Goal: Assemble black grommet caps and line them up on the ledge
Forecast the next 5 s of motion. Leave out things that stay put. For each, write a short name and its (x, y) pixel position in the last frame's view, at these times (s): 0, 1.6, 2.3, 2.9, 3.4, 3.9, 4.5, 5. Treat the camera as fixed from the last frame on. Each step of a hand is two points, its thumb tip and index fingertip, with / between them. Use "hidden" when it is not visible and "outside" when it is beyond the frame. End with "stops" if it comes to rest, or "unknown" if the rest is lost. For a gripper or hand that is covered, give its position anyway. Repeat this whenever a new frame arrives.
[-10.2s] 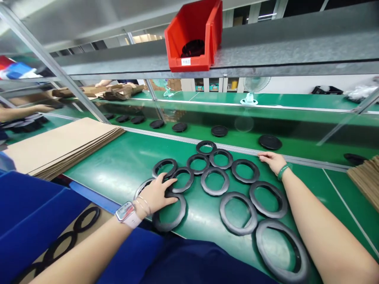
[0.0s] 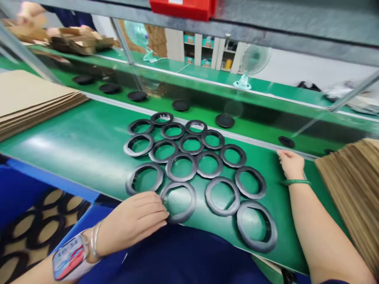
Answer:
black grommet ring: (178, 202) (227, 170) (218, 172) (218, 170) stops
black grommet cap insert: (287, 142) (287, 142) (277, 138) (229, 160) (235, 163) stops
left hand: (162, 217)/(171, 215) (216, 192)/(219, 183) (216, 182)/(211, 174) (219, 183)/(214, 173) stops

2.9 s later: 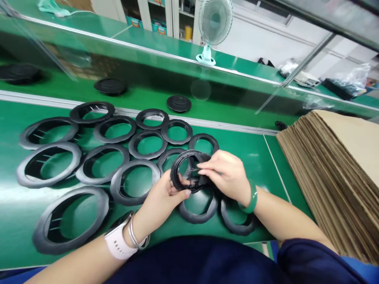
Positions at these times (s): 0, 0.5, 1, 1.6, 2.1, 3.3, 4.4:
black grommet cap insert: (194, 170) (202, 169) (203, 169) (204, 169) (202, 169) (204, 170) (196, 178)
left hand: (192, 189)/(184, 177) (193, 190)/(182, 175) (195, 190)/(184, 176) (195, 191)/(184, 177) (193, 191)/(181, 178) (193, 194)/(179, 173) (180, 183)/(176, 174)
right hand: (201, 167)/(199, 166) (197, 175)/(194, 174) (196, 173)/(195, 175) (197, 174)/(196, 176) (196, 175)/(193, 176) (203, 168)/(200, 156) (190, 180)/(195, 164)

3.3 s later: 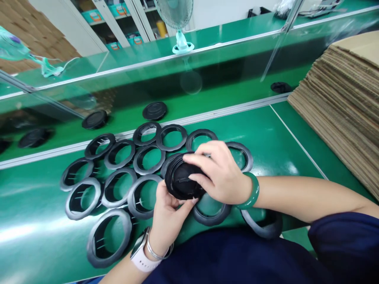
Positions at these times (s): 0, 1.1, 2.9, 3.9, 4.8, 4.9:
black grommet ring: (184, 177) (186, 183) (222, 97) hidden hidden hidden
black grommet cap insert: (185, 178) (186, 185) (222, 97) hidden hidden hidden
black grommet ring: (211, 207) (211, 207) hidden hidden hidden (206, 189)
black grommet cap insert: (281, 88) (281, 88) (281, 88) hidden hidden (241, 87)
left hand: (196, 197)/(178, 180) (180, 190)/(176, 181) unknown
right hand: (192, 173)/(186, 160) (189, 185)/(189, 167) (226, 95)/(228, 90) unknown

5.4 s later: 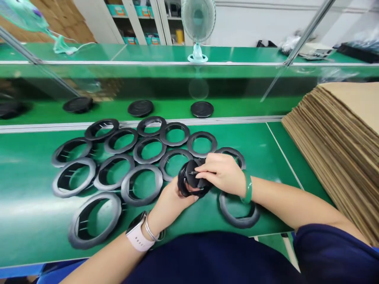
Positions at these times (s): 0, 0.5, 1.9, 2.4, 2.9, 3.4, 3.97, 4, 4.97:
black grommet ring: (194, 179) (193, 177) (195, 175) (194, 181) (196, 183) (194, 183) (203, 159) (207, 150) (245, 115)
black grommet cap insert: (195, 174) (196, 175) (197, 174) (196, 181) (195, 185) (191, 186) (202, 159) (206, 150) (246, 114)
black grommet ring: (239, 207) (239, 207) (239, 207) (239, 207) (239, 207) (239, 207) (239, 207) (239, 207) (216, 205)
left hand: (198, 196)/(192, 178) (199, 194)/(189, 175) (199, 193)/(184, 177) (192, 188)/(185, 174) (191, 189)/(186, 178) (190, 188)/(186, 180) (187, 189)/(183, 174) (186, 188)/(183, 175) (205, 207)/(212, 196)
right hand: (196, 175)/(196, 172) (194, 180)/(195, 179) (197, 170)/(195, 158) (195, 170)/(196, 167) (195, 175)/(197, 171) (197, 183)/(195, 169) (205, 160)/(209, 148) (210, 150)/(214, 139) (256, 111)/(252, 111)

